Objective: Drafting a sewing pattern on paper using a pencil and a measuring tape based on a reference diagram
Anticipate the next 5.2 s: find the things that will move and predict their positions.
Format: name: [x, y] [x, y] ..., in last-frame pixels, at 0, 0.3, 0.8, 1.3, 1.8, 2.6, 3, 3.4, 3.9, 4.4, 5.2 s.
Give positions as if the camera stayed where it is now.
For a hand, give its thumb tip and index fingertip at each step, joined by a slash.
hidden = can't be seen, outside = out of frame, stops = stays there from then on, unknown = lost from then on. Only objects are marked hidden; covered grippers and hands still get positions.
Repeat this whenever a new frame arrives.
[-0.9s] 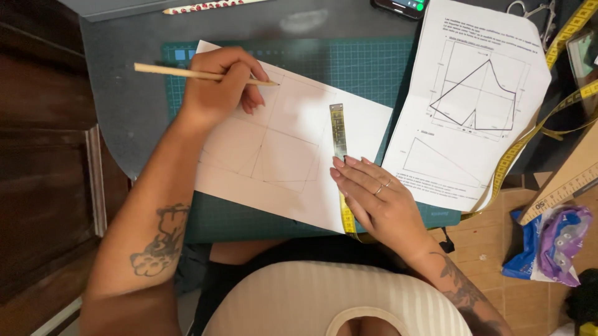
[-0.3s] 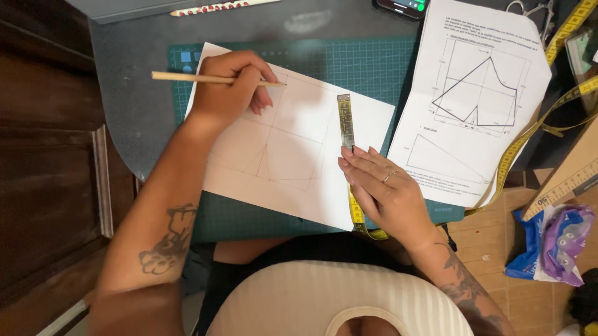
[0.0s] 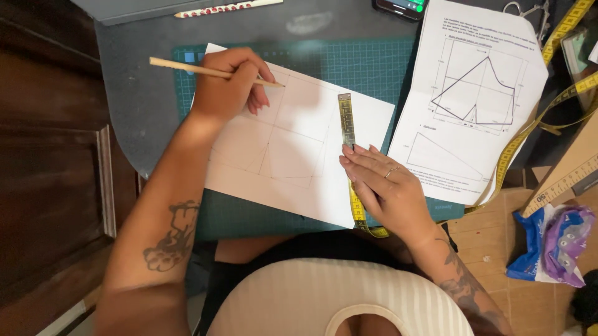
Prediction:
plain wooden pencil: [217, 73] [218, 72] [217, 73] [219, 73] [220, 94] [236, 100] [236, 116] [245, 139] [255, 153] [186, 45] [217, 61]
yellow measuring tape: [357, 207] [358, 209] [358, 210] [358, 209] [359, 209] [361, 210] [312, 190] [265, 151] [273, 170] [271, 167] [270, 163]
left hand: [248, 74]/[268, 83] [251, 70]/[270, 81] [249, 71]/[268, 82] [253, 69]/[270, 81] [257, 70]/[267, 57] [269, 95]/[246, 80] [264, 101]/[248, 100] [275, 122]/[274, 120] [285, 137]/[267, 130] outside/[273, 25] [263, 56]/[279, 66]
right hand: [351, 176]/[343, 165] [352, 177]/[343, 165] [351, 176]/[343, 163] [351, 176]/[343, 164] [350, 181]/[343, 163] [336, 176]/[325, 151] [300, 164]/[291, 129] [277, 155]/[283, 110] [299, 134]/[284, 103] stops

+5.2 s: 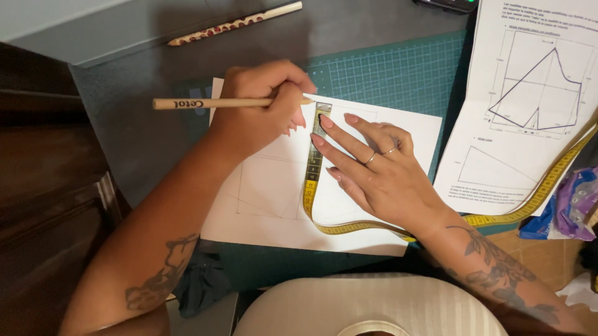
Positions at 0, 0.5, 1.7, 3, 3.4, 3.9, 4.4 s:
plain wooden pencil: [234, 103] [239, 101] [244, 97] [209, 94] [271, 185] [239, 156] [240, 155]
yellow measuring tape: [309, 211] [308, 210] [308, 210] [362, 238] [367, 243] [369, 244] [364, 241]
left hand: [289, 89]/[309, 97] [292, 91]/[306, 106] [294, 100]/[300, 123] [276, 84]/[298, 92] [335, 132]/[337, 120] [282, 125]/[307, 124] [282, 129]/[306, 130]
right hand: [331, 168]/[315, 139] [330, 168]/[314, 140] [330, 167]/[312, 140] [386, 203]/[387, 169] [390, 204]/[393, 173] [392, 204]/[391, 173] [389, 203]/[387, 171]

